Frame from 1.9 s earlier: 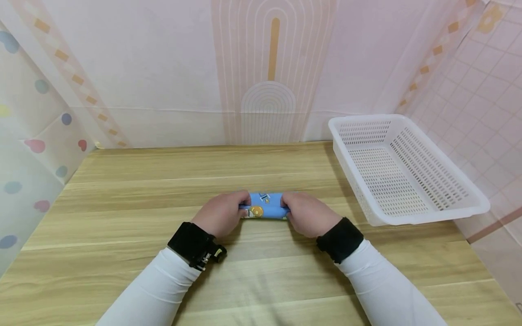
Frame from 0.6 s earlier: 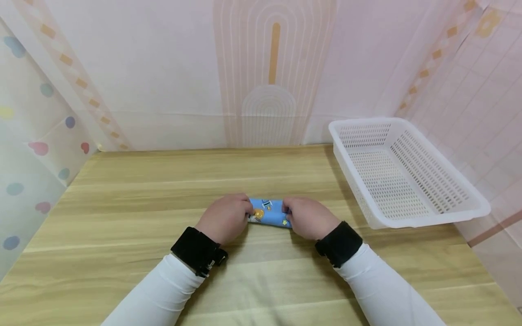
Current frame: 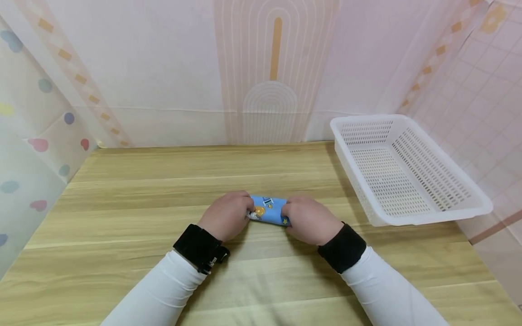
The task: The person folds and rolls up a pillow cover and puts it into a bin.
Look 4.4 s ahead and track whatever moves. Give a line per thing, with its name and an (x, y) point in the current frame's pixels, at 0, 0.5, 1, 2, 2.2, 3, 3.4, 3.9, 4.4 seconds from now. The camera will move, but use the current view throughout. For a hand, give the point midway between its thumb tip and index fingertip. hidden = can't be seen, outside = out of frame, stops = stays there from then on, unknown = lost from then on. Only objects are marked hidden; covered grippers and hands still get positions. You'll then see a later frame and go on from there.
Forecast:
right hand: (275, 223) (275, 217) (274, 214) (275, 208) (276, 209) (275, 211) (275, 213) (274, 211) (264, 212)

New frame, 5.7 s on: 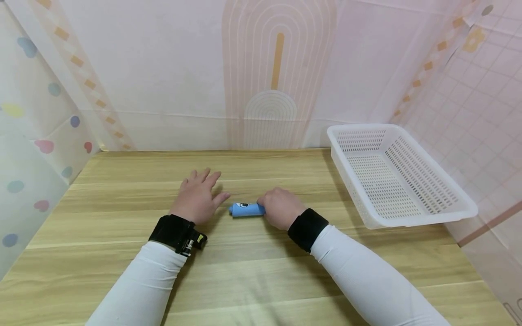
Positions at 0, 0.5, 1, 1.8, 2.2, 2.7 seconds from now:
blue patterned pillow cover: (261, 209) (265, 209) (265, 210) (267, 209) (269, 205) (271, 194)
right hand: (254, 210) (257, 209) (257, 209) (260, 210) (262, 206) (264, 196)

